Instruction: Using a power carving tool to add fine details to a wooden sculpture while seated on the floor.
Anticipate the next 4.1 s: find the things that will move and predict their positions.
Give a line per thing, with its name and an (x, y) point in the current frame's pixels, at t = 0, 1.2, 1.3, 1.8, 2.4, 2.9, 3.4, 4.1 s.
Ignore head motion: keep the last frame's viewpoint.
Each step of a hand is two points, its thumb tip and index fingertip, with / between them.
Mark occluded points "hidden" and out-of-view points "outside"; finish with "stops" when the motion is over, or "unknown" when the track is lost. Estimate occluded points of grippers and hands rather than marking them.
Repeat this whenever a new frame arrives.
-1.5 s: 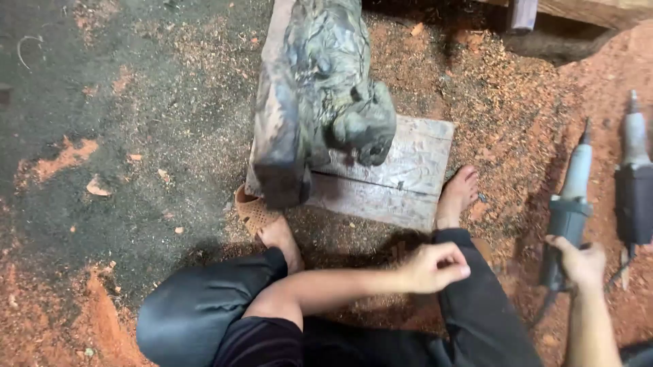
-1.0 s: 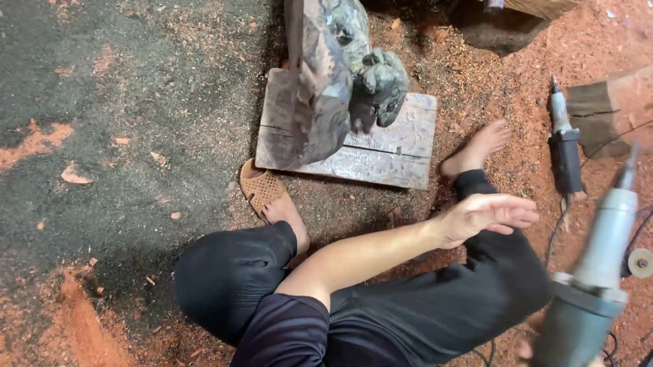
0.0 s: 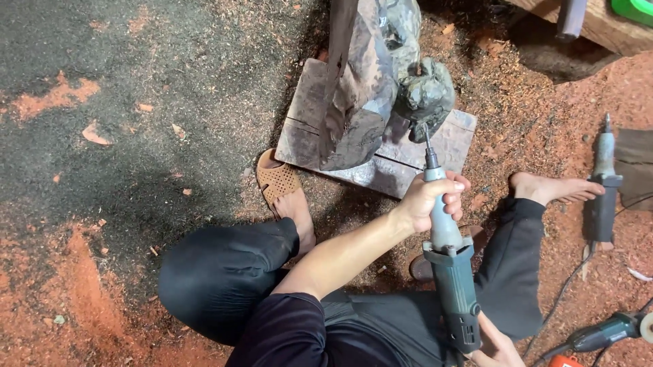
teal and silver die grinder: (449, 253) (444, 223) (442, 223) (439, 224) (441, 224) (440, 221) stops
left hand: (459, 189)/(464, 184) (447, 157)/(451, 141) (445, 157)/(442, 121) (442, 162)/(441, 123) (449, 165)/(444, 127) (448, 162)/(446, 133) (442, 165)/(437, 168) (442, 163)/(436, 166)
right hand: (463, 351)/(466, 305) (453, 300)/(473, 253) (453, 300)/(473, 253) (451, 297)/(467, 251) (450, 294)/(463, 249) (452, 291)/(464, 246) (449, 288)/(460, 244) (449, 288)/(460, 243)

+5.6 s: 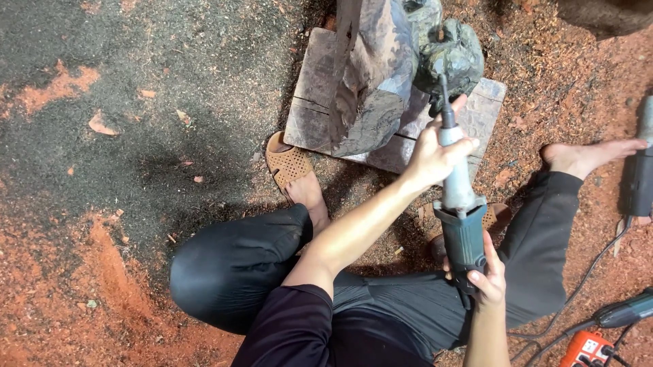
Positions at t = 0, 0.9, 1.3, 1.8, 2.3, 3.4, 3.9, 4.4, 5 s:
teal and silver die grinder: (460, 207) (451, 208) (450, 209) (457, 211) (457, 209) (476, 194) (479, 189) (453, 204) (426, 202)
left hand: (472, 144)/(465, 101) (462, 141)/(458, 145) (463, 145)/(458, 147) (471, 144)/(466, 102) (472, 150)/(469, 150) (471, 141)/(472, 121) (470, 136)/(469, 103) (462, 136)/(461, 139) (446, 137)/(451, 138)
right hand: (470, 277)/(482, 230) (461, 284)/(478, 236) (458, 284)/(475, 236) (463, 287)/(478, 238) (464, 284)/(477, 237) (512, 257)/(506, 210) (516, 250)/(509, 204) (459, 280)/(479, 232) (412, 273)/(446, 239)

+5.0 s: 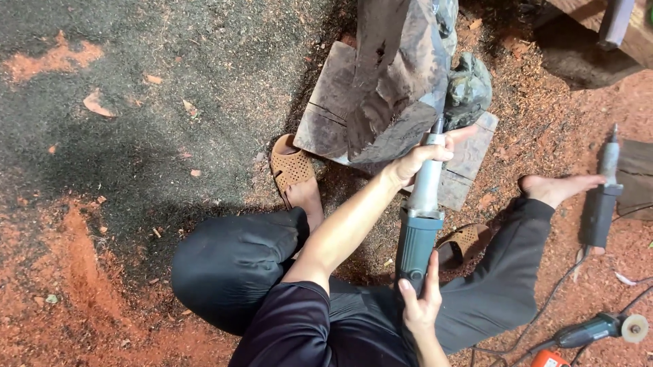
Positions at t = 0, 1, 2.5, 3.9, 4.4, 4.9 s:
teal and silver die grinder: (421, 215) (423, 216) (431, 209) (426, 204) stops
left hand: (447, 155)/(450, 158) (445, 158)/(468, 133) (443, 147)/(446, 151) (427, 150)/(438, 148) stops
right hand: (402, 284)/(436, 252) (408, 290)/(441, 255) (431, 282)/(448, 242) (438, 270)/(448, 231) stops

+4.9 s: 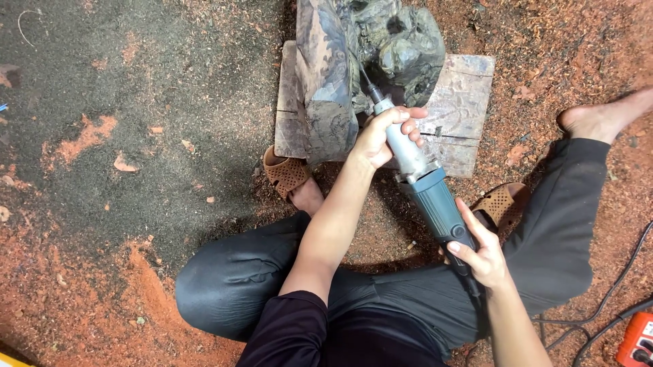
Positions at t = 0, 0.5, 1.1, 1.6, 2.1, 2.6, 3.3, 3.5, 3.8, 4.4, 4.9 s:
left hand: (406, 116)/(422, 111) (405, 118)/(423, 109) (403, 117)/(415, 115) (399, 119)/(413, 116) (403, 118)/(417, 117) (403, 117)/(420, 116) (409, 111)/(424, 110) (411, 114)/(425, 108) (410, 115)/(425, 110) (406, 112)/(419, 105) (420, 112)/(436, 86)
right hand: (449, 245)/(457, 199) (453, 245)/(460, 201) (462, 249)/(463, 203) (465, 248)/(466, 200) (462, 249)/(464, 201) (464, 248)/(466, 200) (457, 248)/(464, 201) (453, 249)/(462, 203) (458, 245)/(463, 200) (452, 245)/(463, 198) (464, 245)/(474, 197)

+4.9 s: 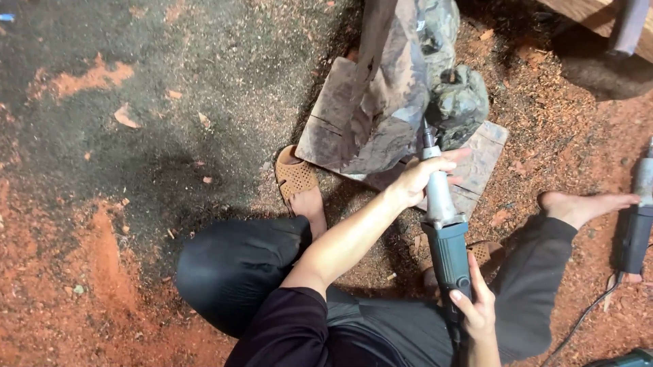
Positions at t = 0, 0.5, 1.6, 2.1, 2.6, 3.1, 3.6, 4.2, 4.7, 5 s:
teal and silver die grinder: (444, 223) (452, 229) (449, 223) (449, 222) (449, 229) (425, 225) (430, 224) (449, 232) stops
left hand: (453, 167)/(468, 150) (462, 172)/(473, 150) (453, 171)/(474, 152) (457, 168)/(474, 156) (462, 171)/(479, 153) (451, 168)/(481, 148) (452, 165)/(481, 142) (463, 169)/(462, 173) (475, 180)/(485, 136) (480, 182)/(477, 183)
right hand: (454, 297)/(470, 256) (457, 303)/(478, 261) (458, 297)/(477, 256) (456, 297)/(478, 257) (445, 303)/(475, 265) (402, 295)/(439, 267) (411, 302)/(449, 268) (443, 303)/(474, 267) (446, 302)/(471, 266) (439, 298)/(463, 262)

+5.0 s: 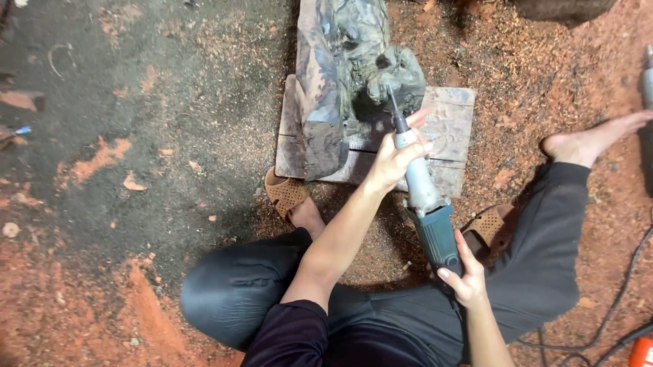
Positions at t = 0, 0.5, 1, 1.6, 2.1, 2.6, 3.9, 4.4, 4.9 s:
teal and silver die grinder: (428, 208) (432, 208) (459, 207) (461, 233) (420, 243) (433, 229) (420, 203) (410, 208) (411, 211)
left hand: (426, 150)/(426, 152) (438, 145)/(434, 119) (432, 145)/(437, 147) (485, 175)/(472, 175) (452, 197)/(432, 200) (430, 180)/(431, 157) (401, 153)/(416, 126) (399, 155)/(400, 155) (400, 161)/(414, 123)
right hand: (441, 275)/(455, 233) (442, 281)/(456, 234) (497, 283)/(504, 232) (450, 311)/(471, 260) (403, 314)/(404, 277) (435, 301)/(460, 249) (435, 274)/(463, 222) (414, 274)/(447, 226) (411, 272)/(446, 228)

